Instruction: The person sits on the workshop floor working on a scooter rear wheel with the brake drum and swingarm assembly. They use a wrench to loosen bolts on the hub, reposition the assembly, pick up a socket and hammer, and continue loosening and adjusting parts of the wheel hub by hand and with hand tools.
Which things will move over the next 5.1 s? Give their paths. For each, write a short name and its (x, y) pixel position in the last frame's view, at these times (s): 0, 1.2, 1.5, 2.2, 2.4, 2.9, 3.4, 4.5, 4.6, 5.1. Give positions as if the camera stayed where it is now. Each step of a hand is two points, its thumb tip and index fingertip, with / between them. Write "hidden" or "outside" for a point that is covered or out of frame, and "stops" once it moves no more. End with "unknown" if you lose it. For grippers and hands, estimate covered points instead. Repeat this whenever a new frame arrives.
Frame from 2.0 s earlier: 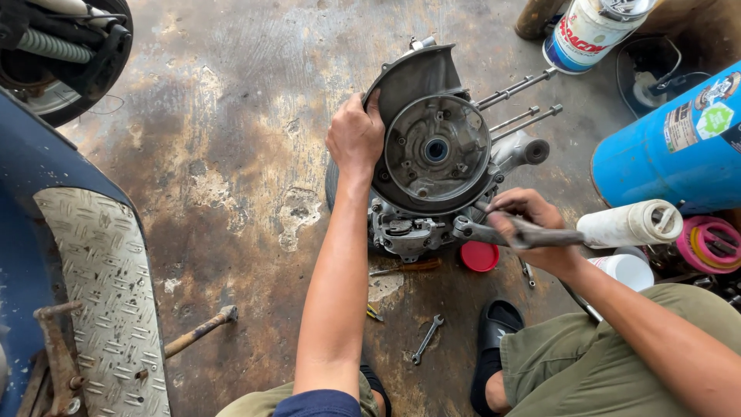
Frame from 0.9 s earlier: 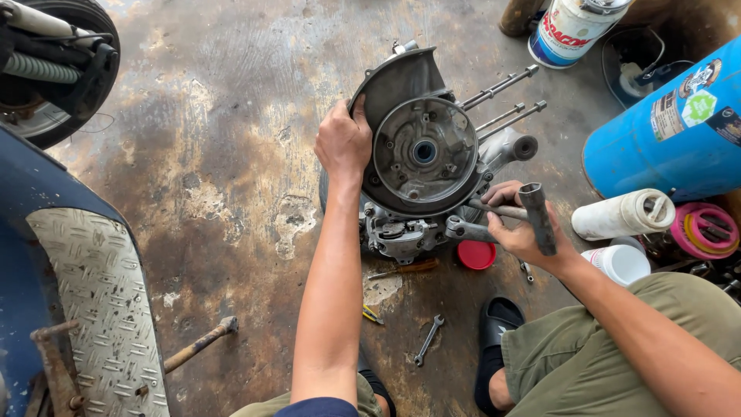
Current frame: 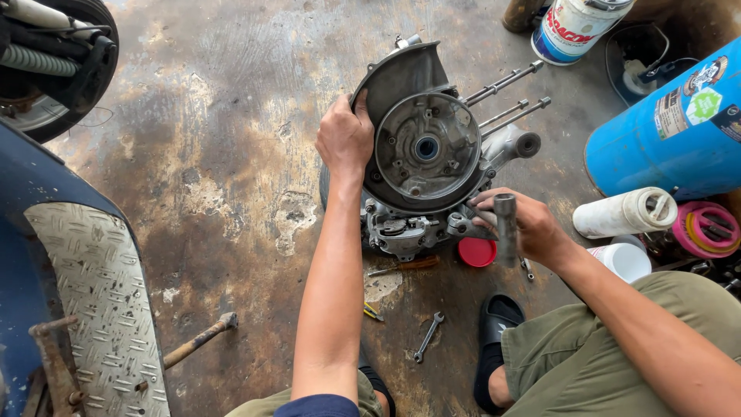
T-handle socket wrench: (504, 225) (492, 231) (493, 229) (493, 301) (465, 317) (429, 305) (401, 293) (414, 305) stops
left hand: (365, 95)/(354, 99) (365, 94)/(354, 100) (364, 92)/(355, 100) (366, 91)/(355, 98) (366, 92)/(357, 101) (358, 83)/(354, 89) stops
right hand: (477, 212)/(482, 208) (464, 225)/(468, 214) (465, 220)/(470, 209) (472, 294)/(459, 280) (449, 298)/(438, 290) (451, 303)/(448, 297) (416, 294)/(420, 292) (490, 240)/(510, 237) (492, 240)/(510, 235) (482, 242)/(500, 231)

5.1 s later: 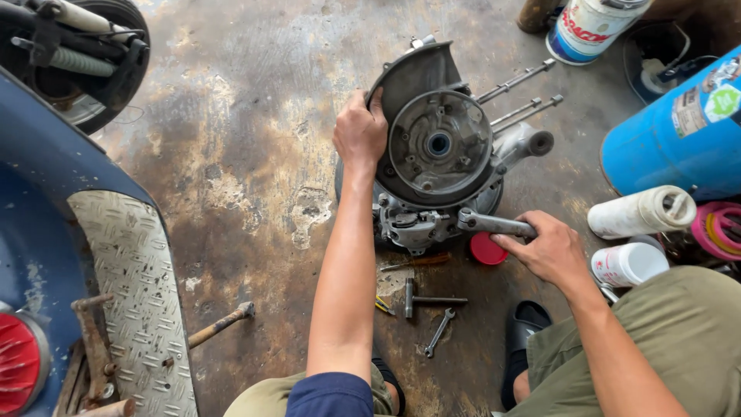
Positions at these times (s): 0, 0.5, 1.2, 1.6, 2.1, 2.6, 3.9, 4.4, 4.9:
T-handle socket wrench: (423, 300) (423, 300) (423, 300) (423, 300) (423, 300) (397, 307) (496, 202) stops
scooter engine casing and wheel assembly: (439, 156) (431, 159) (430, 160) (431, 155) (420, 155) (422, 153) (413, 154) (413, 155) (419, 154)
left hand: (380, 92)/(374, 100) (372, 95)/(367, 103) (367, 94)/(363, 108) (369, 92)/(363, 103) (362, 127)/(330, 102) (388, 168)/(375, 147) (451, 217)/(457, 198) (460, 213)/(457, 201) (470, 215)/(457, 190)
right hand: (497, 241)/(516, 231) (494, 241)/(513, 237) (489, 239)/(513, 233) (515, 225)/(519, 208) (420, 284)/(420, 278) (401, 298)/(403, 296) (483, 183)/(477, 190) (464, 199)/(456, 202) (477, 191)/(468, 192)

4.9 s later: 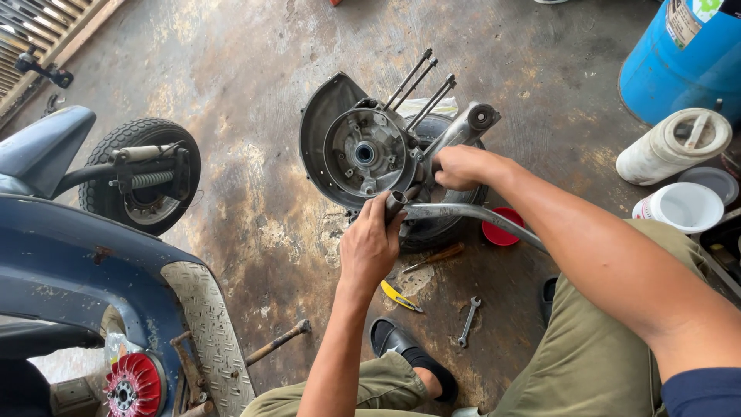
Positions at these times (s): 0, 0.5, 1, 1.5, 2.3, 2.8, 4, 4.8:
T-handle socket wrench: (396, 203) (403, 210) (397, 210) (396, 215) (397, 202) (389, 220) (363, 206) (367, 214)
left hand: (402, 213)/(389, 194) (382, 210)/(397, 200) (389, 216)/(382, 185) (413, 217)/(399, 204) (402, 224)/(388, 181) (376, 207)/(400, 180) (418, 212)/(367, 178) (436, 199)/(376, 176)
right hand: (441, 179)/(442, 179) (445, 170)/(446, 168) (446, 168)/(446, 166) (444, 171)/(447, 168) (426, 158)/(419, 159) (418, 212)/(411, 203) (424, 199)/(417, 193) (419, 203)/(415, 192)

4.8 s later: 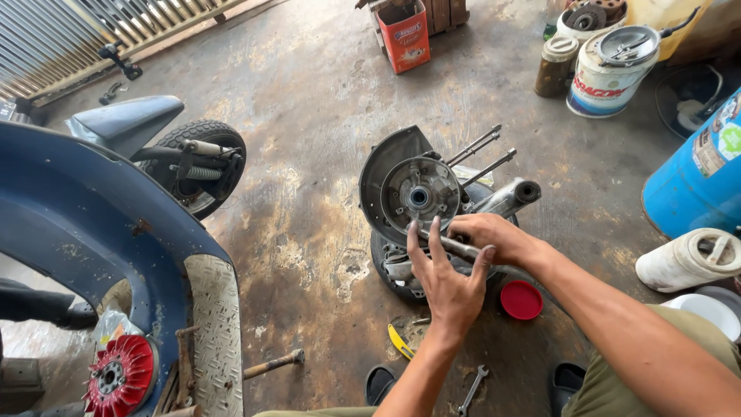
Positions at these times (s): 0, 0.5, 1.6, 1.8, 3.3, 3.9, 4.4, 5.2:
T-handle socket wrench: (454, 246) (451, 245) (454, 255) (459, 256) (440, 255) (450, 261) (456, 256) (450, 259)
left hand: (497, 248)/(438, 215) (479, 250)/(434, 216) (467, 272)/(459, 225) (464, 274)/(469, 225) (423, 239)/(434, 236) (438, 257)/(438, 247) (443, 266)/(440, 249) (448, 268)/(433, 248)
right hand: (459, 251)/(457, 240) (469, 247)/(454, 227) (490, 216)/(497, 207) (488, 216)/(496, 208) (490, 217)/(501, 206) (493, 216)/(501, 206) (491, 217)/(500, 208) (490, 222)/(498, 211)

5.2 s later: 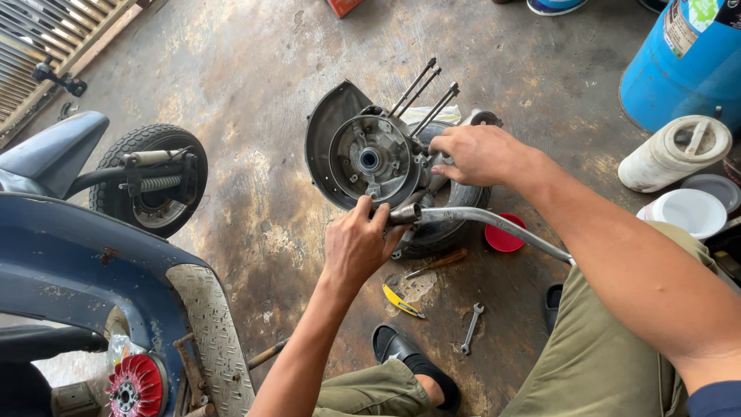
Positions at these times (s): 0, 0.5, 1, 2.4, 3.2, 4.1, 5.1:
T-handle socket wrench: (401, 214) (392, 201) (400, 216) (393, 210) (402, 213) (406, 217) (401, 202)
left hand: (400, 224)/(382, 207) (405, 201)/(387, 175) (390, 226)/(385, 183) (391, 202)/(370, 217) (400, 220)/(382, 195) (395, 231)/(384, 200) (409, 217)/(381, 216)
right hand: (437, 168)/(445, 155) (427, 191)/(422, 177) (410, 213)/(412, 199) (403, 216)/(404, 208) (423, 187)/(413, 183) (411, 212)/(409, 205) (414, 216)/(411, 209)

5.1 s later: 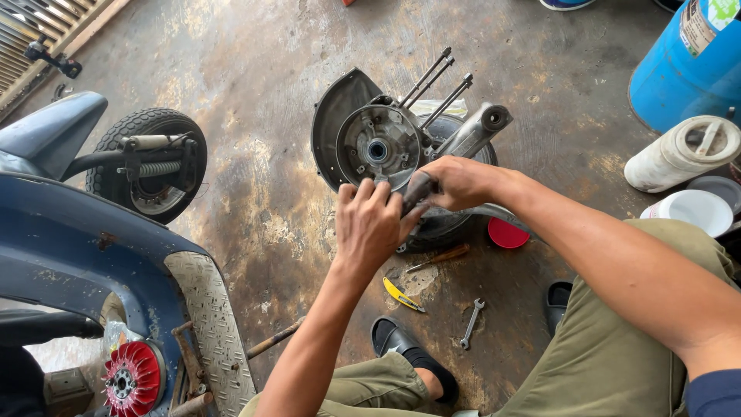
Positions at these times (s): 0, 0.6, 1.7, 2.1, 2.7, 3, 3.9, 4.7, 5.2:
T-handle socket wrench: (413, 193) (417, 207) (340, 228) (377, 253) (444, 295) (440, 291) (423, 274) stops
left hand: (421, 209)/(392, 207) (406, 222)/(405, 184) (330, 230)/(318, 214) (366, 252)/(361, 238) (434, 274)/(431, 276) (436, 269)/(426, 260) (387, 252)/(384, 252) (426, 190)/(419, 140) (426, 183)/(422, 137)
right hand: (426, 208)/(423, 201) (423, 206)/(420, 202) (455, 183)/(457, 180) (455, 202)/(460, 198) (456, 174)/(459, 164) (431, 244)/(420, 239) (461, 160)/(453, 160) (458, 161)/(451, 164) (447, 177)/(463, 173)

